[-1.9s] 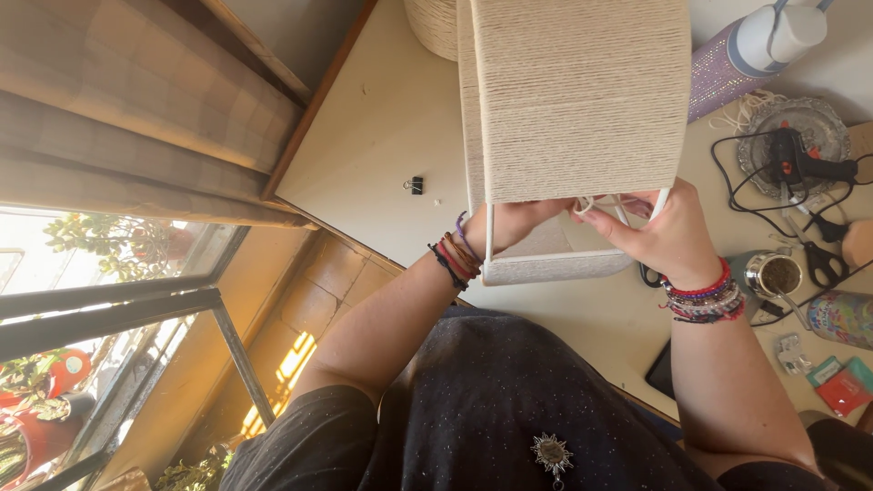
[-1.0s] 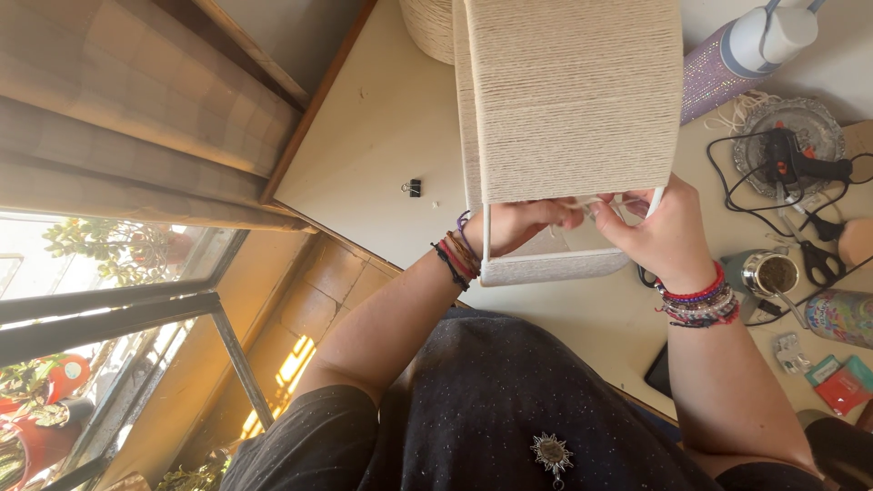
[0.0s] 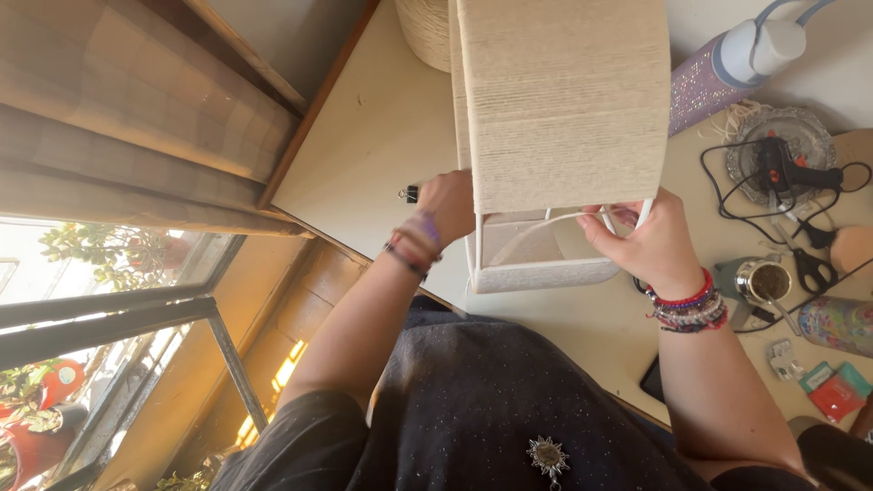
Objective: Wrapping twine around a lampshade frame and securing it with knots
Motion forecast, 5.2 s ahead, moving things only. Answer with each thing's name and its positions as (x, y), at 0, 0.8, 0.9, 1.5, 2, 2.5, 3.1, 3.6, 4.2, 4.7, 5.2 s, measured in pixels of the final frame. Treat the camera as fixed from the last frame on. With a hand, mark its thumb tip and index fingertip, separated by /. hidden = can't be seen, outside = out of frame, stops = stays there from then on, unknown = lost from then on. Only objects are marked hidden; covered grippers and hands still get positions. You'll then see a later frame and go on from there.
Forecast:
black binder clip: (411, 194) (411, 194) (411, 194) (411, 194) (411, 194) (411, 194) (411, 194) (411, 194) (415, 197) (402, 185) (431, 213)
loose strand of cream twine: (546, 224) (657, 212) (652, 213) (513, 281) (451, 264) (430, 204) hidden hidden hidden hidden hidden
left hand: (490, 217)/(470, 201) (480, 220)/(464, 228) (484, 233)/(458, 246) (518, 265)/(512, 279) (422, 229)/(424, 244) (423, 201)/(407, 200) (548, 161)/(549, 160) (396, 178)/(398, 181) (414, 191)/(403, 198) (399, 188)/(394, 194) (423, 229)/(409, 196)
right hand: (582, 219)/(588, 214) (694, 193)/(680, 202) (706, 194)/(690, 198) (481, 322)/(465, 308) (617, 237)/(608, 256) (611, 232)/(599, 250) (624, 245)/(604, 249) (611, 243)/(611, 233) (612, 248)/(616, 241) (609, 248)/(613, 245) (610, 243)/(612, 236)

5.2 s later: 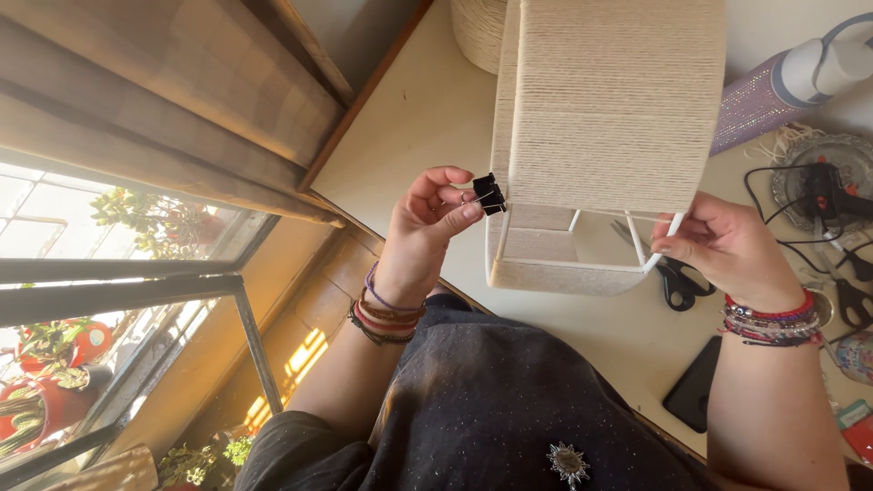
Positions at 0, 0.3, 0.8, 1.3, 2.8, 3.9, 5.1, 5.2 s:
black binder clip: (488, 194) (503, 196) (508, 197) (520, 201) stops
large black-handled scissors: (666, 270) (666, 270) (666, 270) (666, 270) (694, 258) (686, 361) (666, 333) (666, 336)
loose strand of cream twine: hidden hidden hidden hidden (608, 256) (595, 231) (605, 235) (607, 232)
left hand: (476, 211)/(464, 177) (492, 209)/(477, 194) (499, 215)/(485, 178) (613, 277)/(626, 270) (666, 276)/(674, 279) (658, 258)/(660, 256) (654, 251)/(693, 241) (658, 249)/(698, 252)
right hand: (656, 244)/(659, 237) (656, 245)/(659, 238) (655, 249)/(666, 231) (654, 247)/(671, 236) (715, 255)/(712, 248) (698, 431)/(655, 371) (644, 378)/(648, 341) (646, 377)/(649, 340)

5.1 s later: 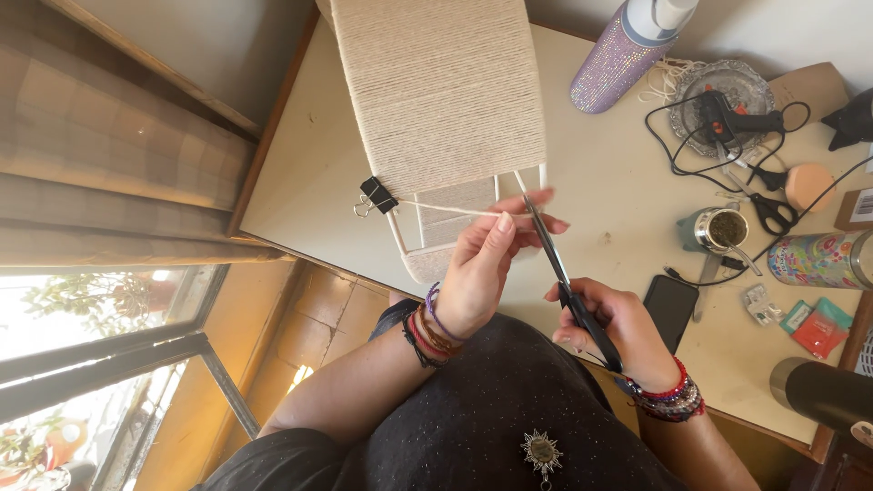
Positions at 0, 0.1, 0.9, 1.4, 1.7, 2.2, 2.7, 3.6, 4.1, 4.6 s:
twine-wrapped lampshade frame: (442, 130) (442, 130) (442, 130) (442, 130) (442, 130) (442, 130) (445, 111) (424, 168) (465, 184) (482, 198)
large black-handled scissors: (566, 288) (567, 291) (553, 273) (568, 270) (585, 235) (570, 259) (570, 259) (570, 259) (570, 259) hidden
large cone of cream twine: (310, 24) (310, 24) (310, 24) (310, 24) (310, 24) (310, 24) (310, 24) (310, 24) (310, 24) outside
loose strand of cream twine: (461, 210) (462, 207) (465, 205) (465, 204) (551, 214) (544, 255) (328, 262) hidden hidden hidden
left hand: (505, 215)/(542, 197) (508, 212)/(548, 206) (517, 199)/(557, 202) (519, 200)/(551, 211) (562, 235)/(568, 201) (546, 269)/(565, 238) (309, 259)/(339, 272) (278, 217)/(308, 177) (312, 87)/(325, 65) (396, 43)/outside
right hand: (550, 335)/(551, 299) (551, 334)/(552, 298) (533, 315)/(533, 281) (541, 309)/(541, 276) (582, 264)/(601, 235) (585, 186)/(581, 158) (497, 148)/(497, 122) (436, 157)/(442, 151) (450, 179)/(454, 172) (432, 177)/(446, 140)

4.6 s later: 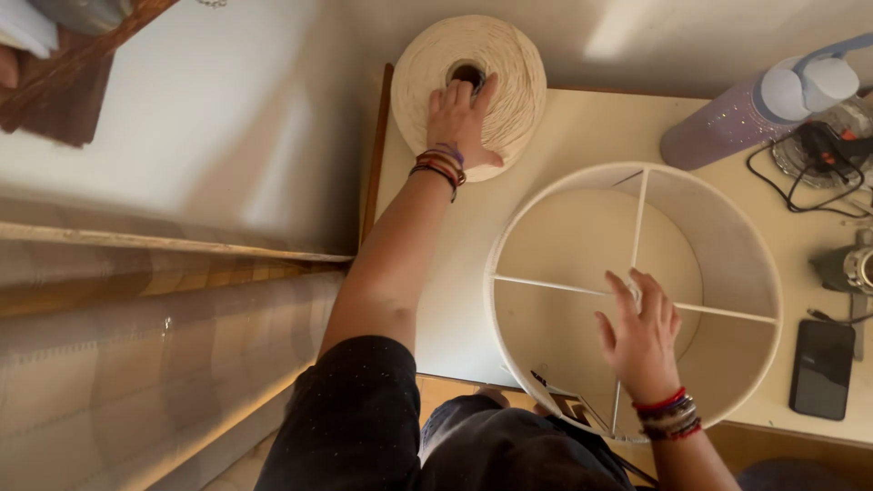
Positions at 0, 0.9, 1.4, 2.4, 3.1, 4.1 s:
large cone of cream twine: (468, 93) (414, 222) stops
small bundle of cream twine: hidden hidden (417, 315) (525, 426) (503, 484) (422, 326)
left hand: (501, 167)/(494, 77) (441, 244)/(405, 196) (311, 341)/(342, 357) (487, 481)/(508, 490) (471, 458)/(479, 454) (400, 334)/(410, 344)
right hand: (600, 314)/(610, 276) (455, 207)/(451, 203) (491, 289)/(483, 288) (533, 460)/(522, 463) outside (452, 326)/(463, 351)

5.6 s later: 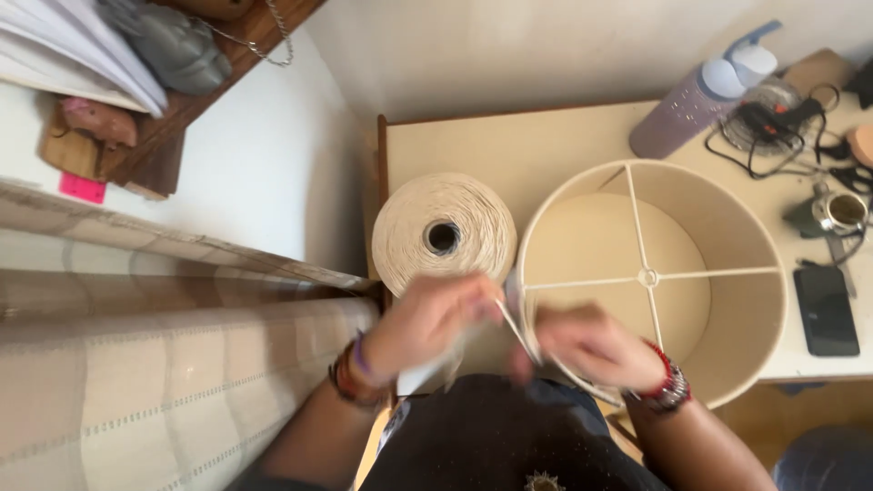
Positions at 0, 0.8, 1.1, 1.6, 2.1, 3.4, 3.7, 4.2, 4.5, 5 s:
small bundle of cream twine: (529, 348) (549, 271) (546, 282) (613, 296) (538, 331) (532, 305) (529, 300) (530, 317) (532, 298) (526, 319)
left hand: (487, 299)/(504, 314) (537, 344)/(542, 355) (540, 336)/(551, 357) (524, 325)/(533, 337) (504, 286)/(517, 302) (527, 336)/(521, 312) (509, 308)/(501, 303) (530, 340)/(539, 285) (517, 323)/(518, 303) (519, 279)/(532, 271)
right hand: (549, 355)/(526, 367) (543, 291)/(529, 292) (544, 298)/(532, 300) (625, 297)/(611, 298) (551, 340)/(527, 357) (544, 315)/(534, 321) (546, 306)/(543, 291) (533, 337)/(536, 313) (546, 304)/(544, 266) (533, 325)/(531, 318)

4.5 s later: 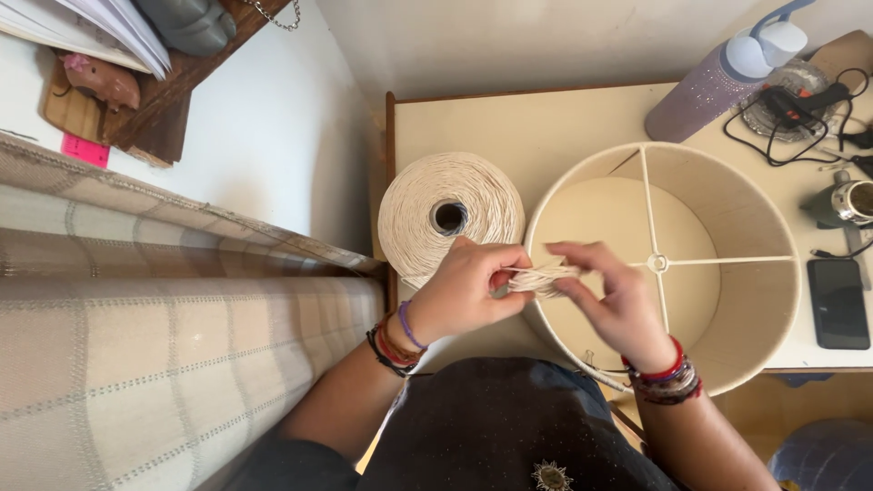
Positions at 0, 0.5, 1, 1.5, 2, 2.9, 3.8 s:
small bundle of cream twine: (540, 280) (534, 300) (549, 279) (556, 267) (547, 305) (551, 285) (548, 294)
left hand: (525, 304)/(527, 284) (529, 259)/(542, 252) (539, 319)/(563, 316) (543, 319)/(549, 324) (523, 285)/(542, 278) (534, 285)/(530, 294) (520, 249)/(535, 245)
right hand: (555, 286)/(554, 248) (541, 306)/(539, 300) (546, 279)/(553, 276) (556, 274)/(571, 266) (560, 304)/(563, 292) (558, 298)/(564, 277) (548, 305)/(556, 280)

